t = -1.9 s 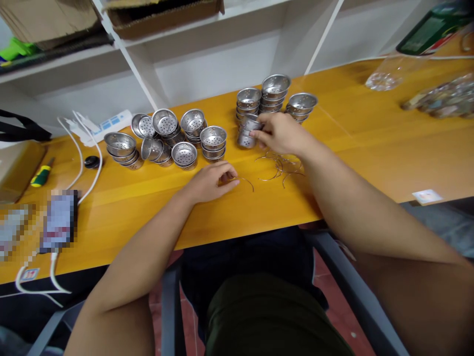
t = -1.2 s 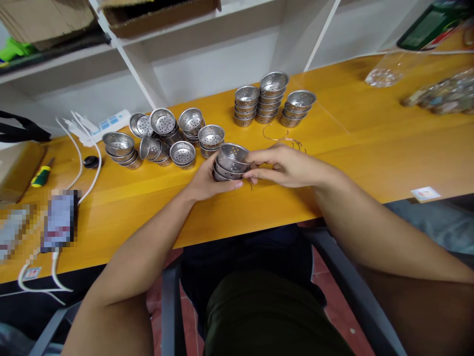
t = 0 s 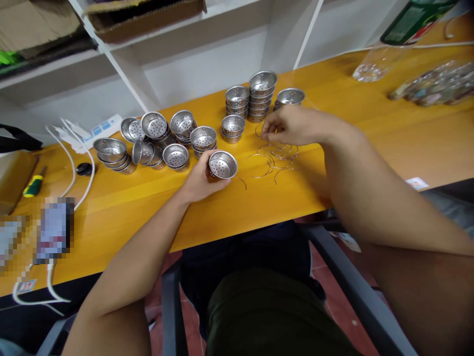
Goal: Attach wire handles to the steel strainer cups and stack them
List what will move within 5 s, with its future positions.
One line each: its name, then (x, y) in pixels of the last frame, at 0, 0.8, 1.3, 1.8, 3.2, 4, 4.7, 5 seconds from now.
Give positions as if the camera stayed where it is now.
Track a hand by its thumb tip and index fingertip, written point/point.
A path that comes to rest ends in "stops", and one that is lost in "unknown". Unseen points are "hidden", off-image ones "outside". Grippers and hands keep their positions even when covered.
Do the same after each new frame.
perforated steel strainer cup: (222, 166) (221, 168) (220, 166) (220, 166) (213, 159) stops
thin curved wire handle: hidden (257, 161) (246, 118) (241, 115) (221, 144) (217, 148) (220, 157) (219, 157)
left hand: (231, 183)/(221, 154) (233, 183)/(225, 157) (234, 182)/(221, 153) (236, 185)/(222, 155) (226, 174)/(214, 146) (234, 178)/(210, 146) (230, 176)/(214, 148) (229, 172)/(214, 147)
right hand: (260, 142)/(261, 140) (260, 161)/(262, 161) (237, 127)/(259, 131) (229, 123)/(229, 118) (220, 148)/(217, 147) (217, 155)/(211, 150) (219, 173)/(223, 159) (215, 171)/(223, 159)

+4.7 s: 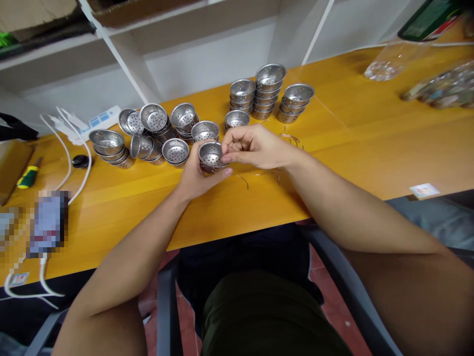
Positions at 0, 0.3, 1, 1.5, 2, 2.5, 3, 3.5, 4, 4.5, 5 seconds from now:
perforated steel strainer cup: (212, 156) (211, 155) (211, 155) (211, 155) (211, 155) (210, 153) (206, 152) (164, 128) (168, 139) (173, 145) (169, 144)
thin curved wire handle: (221, 154) (220, 154) (220, 156) (221, 156) (220, 155) (220, 150) (213, 148) hidden hidden hidden hidden
left hand: (231, 174)/(215, 145) (230, 170)/(216, 144) (231, 174)/(214, 141) (230, 175)/(214, 142) (227, 171)/(215, 141) (226, 170)/(210, 136) (226, 177)/(202, 133) (182, 143)/(149, 104) (179, 151)/(162, 125) (183, 160)/(169, 133) (212, 160)/(205, 136)
right hand: (220, 171)/(225, 157) (216, 169)/(225, 156) (217, 169)/(227, 160) (217, 172)/(226, 161) (215, 169)/(226, 159) (218, 165)/(216, 143) (217, 171)/(207, 155) (221, 134)/(219, 120) (222, 130)/(224, 126) (236, 115)/(238, 115) (240, 136)/(240, 135)

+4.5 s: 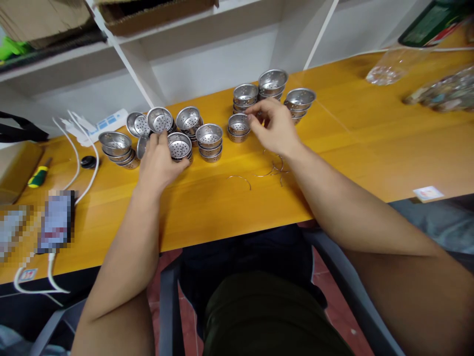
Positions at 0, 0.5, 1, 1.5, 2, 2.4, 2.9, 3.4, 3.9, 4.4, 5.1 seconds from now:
perforated steel strainer cup: (238, 124) (241, 125) (245, 116) (214, 151) (210, 151) (210, 153) (205, 150) (206, 154) (217, 156) (220, 155) (217, 158)
thin curved wire handle: (237, 177) (237, 177) (237, 177) (236, 177) (235, 178) (235, 176) (236, 173) (238, 129) (226, 143) (225, 147) (225, 151)
left hand: (187, 161)/(174, 135) (215, 161)/(209, 138) (227, 171)/(229, 162) (226, 171)/(209, 130) (224, 168)/(204, 130) (224, 172)/(201, 136) (221, 169)/(200, 133) (224, 172)/(202, 135) (230, 174)/(215, 141) (237, 175)/(217, 140) (233, 171)/(219, 144)
right hand: (239, 118)/(241, 118) (243, 138)/(243, 137) (239, 132)/(244, 131) (224, 170)/(218, 171) (243, 179)/(244, 181) (247, 171)/(244, 173) (239, 174)/(243, 175) (232, 131)/(236, 128) (222, 145)/(221, 146) (221, 145)/(220, 146) (219, 153)/(221, 153)

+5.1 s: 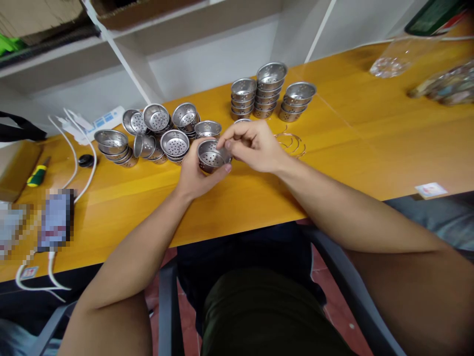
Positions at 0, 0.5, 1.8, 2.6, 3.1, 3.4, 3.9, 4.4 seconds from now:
perforated steel strainer cup: (213, 155) (210, 154) (151, 152) (132, 177) stops
perforated steel strainer cup: (242, 123) (242, 123) (242, 123) (243, 129) (235, 155) (229, 157) (225, 153) (219, 148)
thin curved wire handle: hidden hidden hidden hidden hidden hidden (252, 167) (238, 121)
left hand: (230, 168)/(216, 141) (229, 166)/(215, 141) (175, 180)/(147, 136) (147, 184)/(120, 169) (248, 172)/(234, 143) (236, 172)/(231, 146) (233, 165)/(223, 142) (231, 162)/(216, 137)
right hand: (216, 150)/(218, 150) (216, 168)/(223, 155) (220, 145)/(212, 115) (243, 136)/(241, 138) (241, 166)/(238, 168) (268, 174)/(264, 175) (256, 169)/(256, 168) (233, 128)/(236, 126)

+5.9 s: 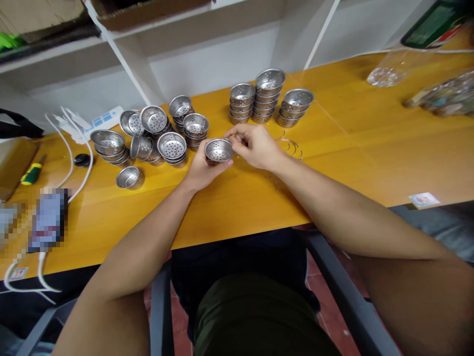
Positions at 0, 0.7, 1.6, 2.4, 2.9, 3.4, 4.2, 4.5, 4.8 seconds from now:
perforated steel strainer cup: (219, 151) (216, 155) (216, 157) (212, 152) (218, 154) (222, 143) (209, 131) stops
perforated steel strainer cup: (241, 101) (241, 101) (241, 101) (241, 101) (241, 101) (241, 101) (241, 101) (240, 108) (241, 111)
thin curved wire handle: (228, 139) (224, 149) (223, 155) (217, 151) hidden hidden hidden hidden hidden
left hand: (233, 164)/(220, 142) (235, 162)/(222, 150) (234, 168)/(220, 148) (233, 165)/(213, 140) (228, 166)/(216, 142) (225, 162)/(218, 139) (225, 165)/(218, 151) (227, 167)/(223, 152) (228, 166)/(224, 152)
right hand: (226, 145)/(223, 143) (220, 152)/(222, 151) (217, 164)/(226, 156) (217, 171)/(210, 161) (230, 151)/(226, 150) (231, 153)/(235, 148) (234, 126)/(238, 99) (236, 122)/(241, 105) (236, 121)/(242, 116)

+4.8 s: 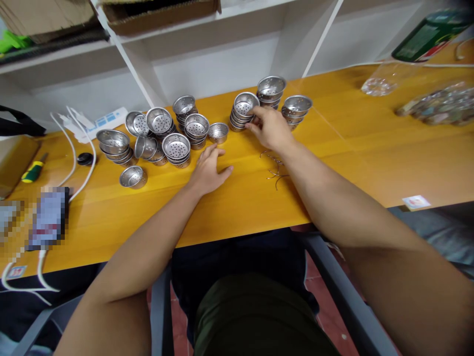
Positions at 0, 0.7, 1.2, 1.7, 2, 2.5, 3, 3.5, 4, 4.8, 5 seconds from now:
perforated steel strainer cup: (246, 103) (246, 107) (229, 136) (231, 134) (229, 140) (238, 146) (246, 151) (236, 165) (236, 165) hidden hidden
perforated steel strainer cup: (243, 115) (243, 118) (225, 146) (227, 147) (224, 150) (228, 153) (211, 134) (226, 143) (251, 145) (248, 153) hidden
stack of steel strainer cups: (238, 123) (237, 135) (221, 157) (223, 162) (220, 163) (223, 164) (212, 155) (215, 155) (215, 150) (228, 150) (232, 152)
left hand: (229, 168)/(225, 154) (236, 163)/(217, 133) (240, 160)/(229, 144) (235, 161)/(230, 148) (238, 163)/(226, 146) (244, 162)/(236, 149) (216, 141)/(214, 134) (237, 161)/(219, 126) (235, 157)/(213, 135) (241, 171)/(221, 129) (244, 175)/(223, 132)
right hand: (238, 124)/(243, 119) (237, 130)/(246, 125) (228, 159)/(246, 144) (232, 154)/(246, 143) (232, 158)/(239, 151) (230, 157)/(223, 138) (236, 166)/(230, 143) (225, 165)/(218, 126) (248, 162)/(246, 142) (218, 171)/(214, 138) (226, 175)/(216, 141)

